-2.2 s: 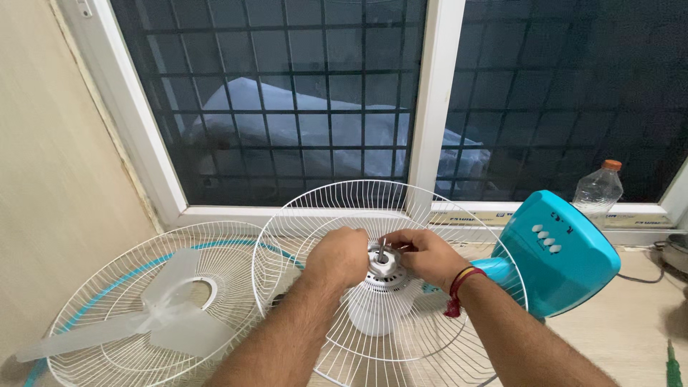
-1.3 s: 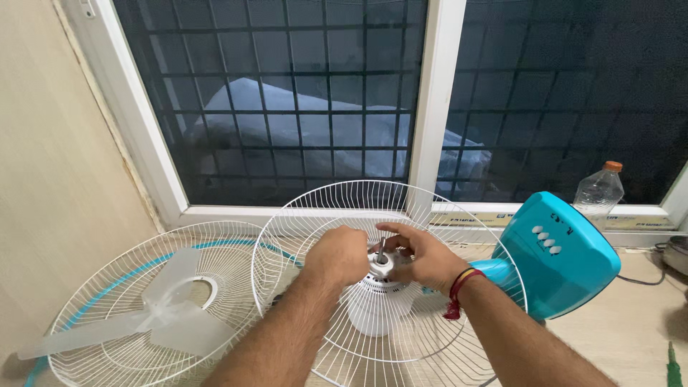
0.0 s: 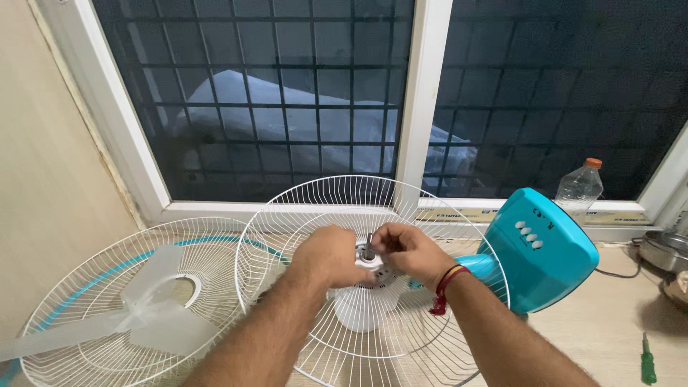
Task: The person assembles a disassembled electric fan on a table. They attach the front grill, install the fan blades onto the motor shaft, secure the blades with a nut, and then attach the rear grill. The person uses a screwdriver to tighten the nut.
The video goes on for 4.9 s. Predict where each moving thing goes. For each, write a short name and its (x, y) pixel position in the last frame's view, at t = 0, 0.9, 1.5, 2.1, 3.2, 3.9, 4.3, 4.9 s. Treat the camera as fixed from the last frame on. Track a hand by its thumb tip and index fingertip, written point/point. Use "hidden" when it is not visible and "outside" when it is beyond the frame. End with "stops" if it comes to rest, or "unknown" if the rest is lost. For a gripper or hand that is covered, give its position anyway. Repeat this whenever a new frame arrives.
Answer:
left hand: (369, 286)/(345, 265) (354, 281)/(345, 260) (372, 279)/(344, 264) (349, 255)/(342, 251) (350, 264)/(343, 262) (366, 301)/(338, 270) (379, 301)/(345, 268) (381, 301)/(333, 258)
right hand: (386, 260)/(368, 244) (364, 271)/(364, 237) (371, 254)/(370, 235) (372, 276)/(361, 240) (369, 258)/(367, 242) (365, 279)/(351, 234) (373, 273)/(353, 249) (357, 256)/(370, 260)

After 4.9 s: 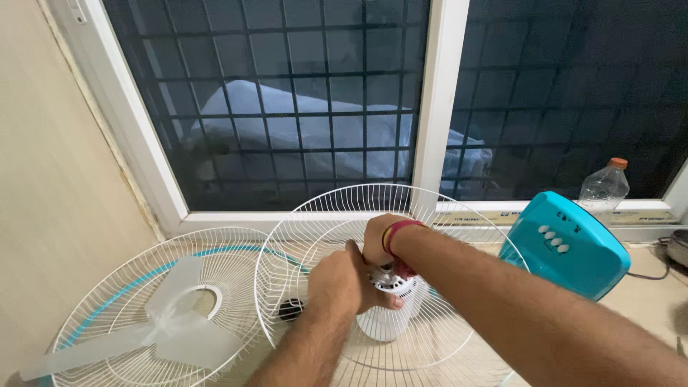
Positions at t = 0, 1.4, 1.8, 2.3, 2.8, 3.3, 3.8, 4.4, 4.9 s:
left hand: (402, 311)/(352, 266) (400, 309)/(348, 261) (403, 311)/(342, 239) (403, 313)/(342, 240) (404, 312)/(341, 240) (403, 308)/(339, 243) (399, 308)/(337, 246) (394, 304)/(357, 283) (403, 309)/(359, 271)
right hand: (376, 264)/(389, 268) (368, 260)/(375, 251) (375, 267)/(388, 256) (404, 278)/(369, 276) (378, 266)/(377, 262) (398, 275)/(374, 270) (376, 280)/(368, 259) (368, 265)/(372, 252) (378, 266)/(385, 260)

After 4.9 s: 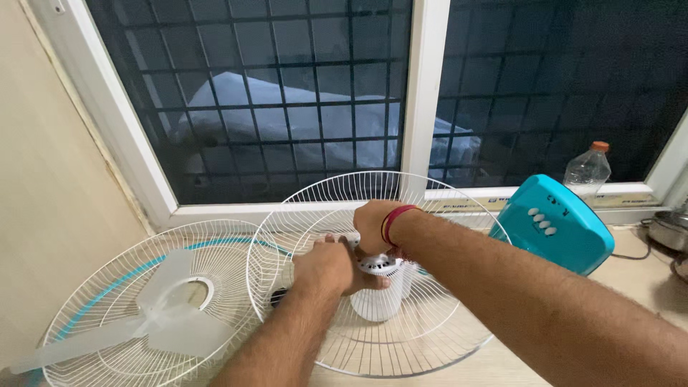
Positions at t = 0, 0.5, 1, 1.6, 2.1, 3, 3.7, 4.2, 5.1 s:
left hand: (393, 291)/(350, 257) (392, 292)/(348, 272) (391, 291)/(347, 270) (392, 289)/(351, 270) (391, 288)/(350, 270) (364, 270)/(350, 259) (360, 265)/(353, 268) (367, 257)/(350, 254) (212, 293)/(213, 284)
right hand: (368, 252)/(374, 246) (364, 260)/(381, 238) (365, 252)/(382, 249) (386, 263)/(378, 234) (385, 265)/(380, 240) (379, 254)/(388, 248) (391, 257)/(394, 250) (391, 255)/(395, 251) (284, 261)/(297, 234)

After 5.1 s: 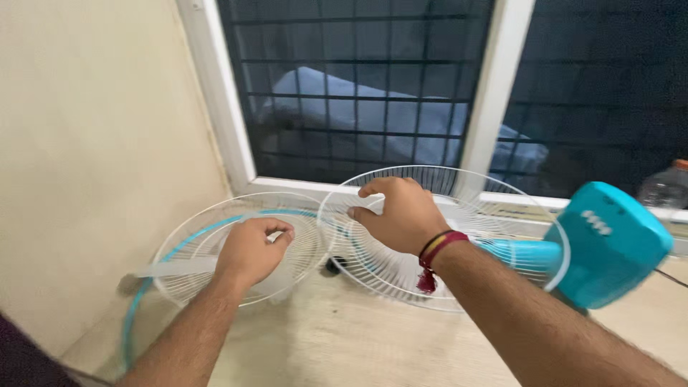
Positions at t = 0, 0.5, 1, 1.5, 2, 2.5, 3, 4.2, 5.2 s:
translucent three-blade fan propeller: (239, 263) (239, 263) (239, 263) (227, 259) (247, 185) (284, 166) (421, 169) (428, 198) (423, 214)
left hand: (293, 235)/(293, 229) (196, 283)/(208, 257) (193, 278)/(200, 274) (201, 273)/(201, 250) (217, 217)/(232, 237) (273, 185)/(279, 184) (374, 184)/(384, 196) (400, 209)/(407, 192) (415, 227)/(397, 222)
right hand: (356, 217)/(367, 199) (293, 242)/(301, 226) (247, 290)/(259, 260) (245, 296)/(258, 262) (242, 212)/(241, 216) (311, 188)/(322, 167) (463, 175)/(416, 152) (483, 220)/(445, 184) (425, 250)/(431, 230)

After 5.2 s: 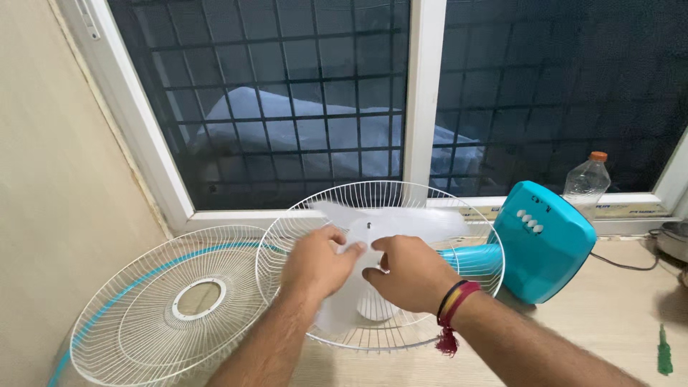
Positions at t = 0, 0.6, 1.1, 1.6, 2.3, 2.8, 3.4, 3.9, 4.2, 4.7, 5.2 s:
black blade cap nut: (288, 298) (288, 298) (288, 298) (288, 298) (288, 298) (288, 298) (288, 298) (288, 298) (289, 298) (336, 326) (350, 339)
left hand: (358, 250)/(341, 247) (357, 239)/(353, 234) (323, 244)/(323, 233) (264, 259)/(260, 257) (281, 247)/(290, 247) (250, 240)/(253, 251) (227, 314)/(232, 311) (232, 327)/(233, 321) (256, 331)/(258, 325) (292, 349)/(299, 343) (238, 371)/(249, 360)
right hand: (369, 275)/(375, 250) (393, 258)/(405, 241) (367, 236)/(359, 225) (369, 231)/(374, 231) (368, 236)/(388, 227) (369, 226)/(380, 219) (231, 304)/(234, 302) (296, 325)/(281, 299) (296, 329)/(291, 299) (329, 330)/(336, 319) (338, 342)/(342, 336)

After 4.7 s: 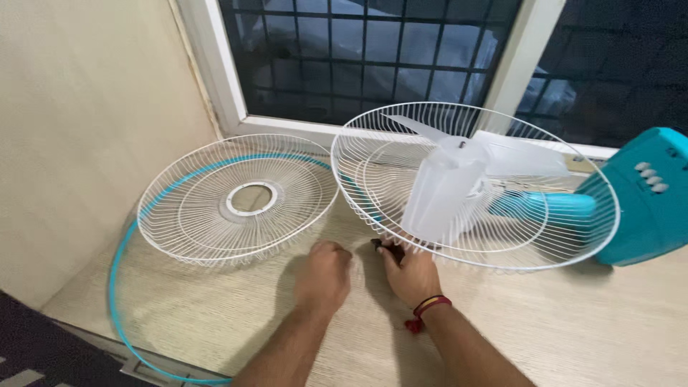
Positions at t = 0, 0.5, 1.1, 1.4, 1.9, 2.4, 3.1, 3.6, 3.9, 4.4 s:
black blade cap nut: (389, 249) (403, 263) (456, 274) (604, 259) (607, 144) (522, 139) (503, 135) (477, 131) (468, 140) (462, 144)
left hand: (343, 262)/(349, 259) (293, 272)/(301, 265) (321, 265)/(333, 256) (341, 225)/(344, 214) (329, 151)/(325, 146) (454, 169)/(441, 129) (480, 179)/(450, 148) (482, 184)/(449, 149) (481, 186)/(440, 140) (483, 187)/(435, 143)
right hand: (382, 252)/(389, 243) (391, 264)/(394, 260) (447, 273)/(447, 270) (583, 249)/(591, 250) (588, 144)/(601, 137) (517, 149)/(519, 125) (512, 126)/(501, 123) (488, 122)/(469, 117) (478, 125)/(460, 132) (469, 143)/(452, 140)

